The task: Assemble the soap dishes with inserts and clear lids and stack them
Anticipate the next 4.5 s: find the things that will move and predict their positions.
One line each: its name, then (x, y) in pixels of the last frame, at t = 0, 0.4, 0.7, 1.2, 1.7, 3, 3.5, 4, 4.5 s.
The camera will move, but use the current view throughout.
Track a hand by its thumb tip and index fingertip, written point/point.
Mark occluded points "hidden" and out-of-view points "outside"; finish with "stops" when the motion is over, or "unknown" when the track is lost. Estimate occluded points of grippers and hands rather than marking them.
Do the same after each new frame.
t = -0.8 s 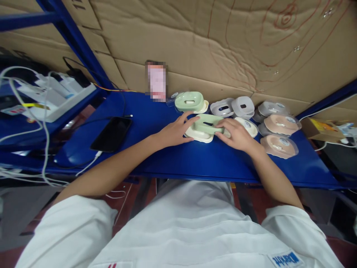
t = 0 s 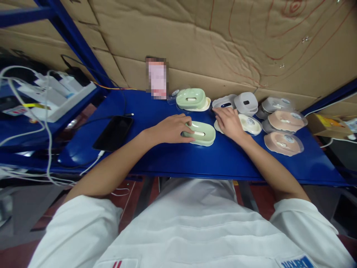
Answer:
green slotted soap dish: (200, 133) (200, 133) (202, 132) (200, 133) (199, 132) hidden (288, 99) stops
clear plastic lid: (224, 102) (222, 106) (220, 110) (201, 128) (200, 127) hidden (289, 96) stops
cream soap dish tray: (219, 127) (219, 127) (219, 127) (219, 127) (219, 127) (219, 127) (219, 127) (220, 127) (201, 134)
gray slotted soap dish: (224, 104) (226, 104) (227, 104) (229, 105) (229, 105) (229, 105) (229, 105) (229, 105) (226, 112)
left hand: (193, 139)/(193, 134) (194, 140)/(194, 135) (197, 139)/(201, 116) (197, 141)/(202, 120) (195, 141)/(200, 118) (200, 143)/(206, 120) (199, 142)/(205, 128) (197, 141)/(205, 127) (194, 142)/(204, 126)

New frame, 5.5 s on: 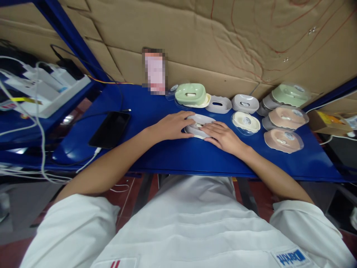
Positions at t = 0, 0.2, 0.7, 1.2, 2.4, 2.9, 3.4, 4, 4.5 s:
gray slotted soap dish: (200, 125) (201, 125) (202, 127) (203, 130) (305, 108) (300, 111) stops
clear plastic lid: (246, 121) (246, 121) (241, 119) (202, 126) (310, 103) (304, 107) stops
cream soap dish tray: (246, 123) (246, 123) (246, 123) (246, 123) (246, 123) (246, 123) (233, 118) (206, 131) hidden
gray slotted soap dish: (245, 103) (245, 103) (245, 103) (245, 103) (245, 103) (245, 103) (245, 103) (239, 99) (208, 127)
left hand: (192, 134)/(195, 125) (191, 135)/(194, 125) (193, 136)/(196, 125) (198, 141)/(202, 112) (201, 138)/(209, 123) (201, 139)/(205, 133) (198, 137)/(206, 130) (198, 139)/(204, 131) (196, 136)/(202, 131)
right hand: (205, 140)/(198, 130) (205, 139)/(198, 132) (234, 127)/(240, 109) (208, 140)/(199, 126) (295, 122)/(312, 99) (302, 116)/(312, 102) (229, 126)/(235, 124) (242, 106)/(241, 102) (208, 140)/(200, 132)

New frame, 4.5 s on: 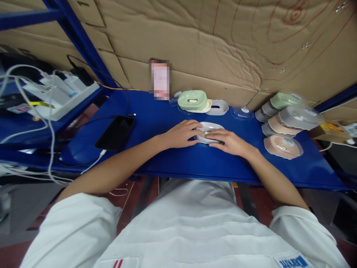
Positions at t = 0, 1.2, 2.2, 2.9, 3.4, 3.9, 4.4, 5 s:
gray slotted soap dish: (210, 132) (205, 131) (247, 147) (246, 124) (245, 114) stops
clear plastic lid: (243, 112) (205, 128) (249, 144) (247, 121) (246, 111) stops
clear plastic lid: (175, 98) (175, 98) (175, 98) (175, 98) (175, 98) (167, 99) (150, 102) (164, 114)
gray slotted soap dish: (218, 107) (218, 107) (218, 107) (218, 107) (217, 114) (221, 120) stops
left hand: (197, 141)/(204, 135) (203, 143)/(202, 117) (204, 146)/(212, 131) (201, 143)/(206, 138) (192, 126)/(194, 114) (188, 123)/(191, 117) (168, 110)/(158, 94) (183, 118)/(177, 112)
right hand: (210, 144)/(202, 136) (206, 142)/(205, 124) (257, 158)/(259, 147) unknown

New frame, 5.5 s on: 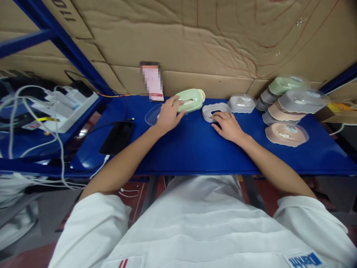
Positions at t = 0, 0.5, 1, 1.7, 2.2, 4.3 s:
green slotted soap dish: (188, 100) (188, 100) (200, 129) (202, 125) (213, 114) (195, 131)
cream soap dish tray: (202, 95) (202, 95) (202, 95) (183, 96) (201, 135) hidden
clear plastic lid: (156, 115) (156, 115) (156, 115) (156, 115) (156, 115) (193, 126)
left hand: (185, 109)/(185, 104) (182, 105)/(179, 104) (189, 125)/(192, 124) (180, 108)/(179, 106) (193, 145)/(194, 144) unknown
right hand: (213, 125)/(209, 119) (212, 124)/(209, 118) (210, 126)/(203, 117) (205, 135)/(201, 128) (214, 119)/(215, 118) (204, 139)/(196, 123)

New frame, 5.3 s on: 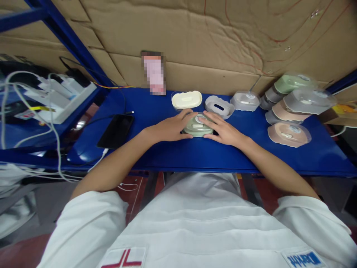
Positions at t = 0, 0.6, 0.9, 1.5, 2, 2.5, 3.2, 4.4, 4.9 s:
green slotted soap dish: (197, 127) (198, 127) (198, 127) (246, 95) (248, 94) (252, 93) stops
clear plastic lid: (198, 122) (198, 123) (198, 122) (248, 90) (250, 89) (254, 88) stops
gray slotted soap dish: (219, 106) (219, 106) (219, 106) (219, 106) (219, 106) (219, 106) (219, 106) (222, 105) (228, 116)
cream soap dish tray: (187, 100) (187, 100) (187, 100) (187, 100) (187, 100) (187, 102) (200, 122) (201, 130) (201, 130)
left hand: (194, 137)/(198, 113) (195, 140)/(201, 113) (197, 139)/(201, 112) (187, 121)/(189, 105) (185, 120)/(189, 109) (185, 120)/(188, 109) (194, 114)/(194, 117) (174, 97)/(173, 96) (175, 106)/(174, 102)
right hand: (205, 138)/(198, 118) (206, 138)/(198, 120) (206, 139)/(198, 118) (248, 102)/(254, 88) (239, 104)/(239, 97) (238, 106)/(237, 99) (207, 134)/(203, 113) (226, 110)/(224, 110) (236, 101)/(236, 97)

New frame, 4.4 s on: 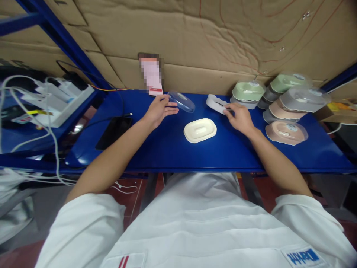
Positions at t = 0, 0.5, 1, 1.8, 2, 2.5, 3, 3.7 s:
gray slotted soap dish: (219, 105) (225, 115) (220, 111) (201, 121) (201, 122) (202, 122) (200, 120) (189, 114)
clear plastic lid: (181, 102) (182, 102) (184, 101) (180, 105) (180, 103) (202, 116) (201, 116) (189, 110)
left hand: (172, 98)/(171, 98) (173, 107)/(172, 103) (197, 140)/(201, 125) (180, 114)/(176, 103) (177, 110)/(175, 103) (195, 129)/(193, 120) (193, 125)/(194, 117) (187, 121)/(186, 107)
right hand: (223, 110)/(221, 110) (234, 101)/(233, 97) (222, 121)/(218, 114) (205, 132)/(199, 119) (205, 133)/(206, 107) (206, 133)/(206, 110) (207, 129)/(206, 110) unknown

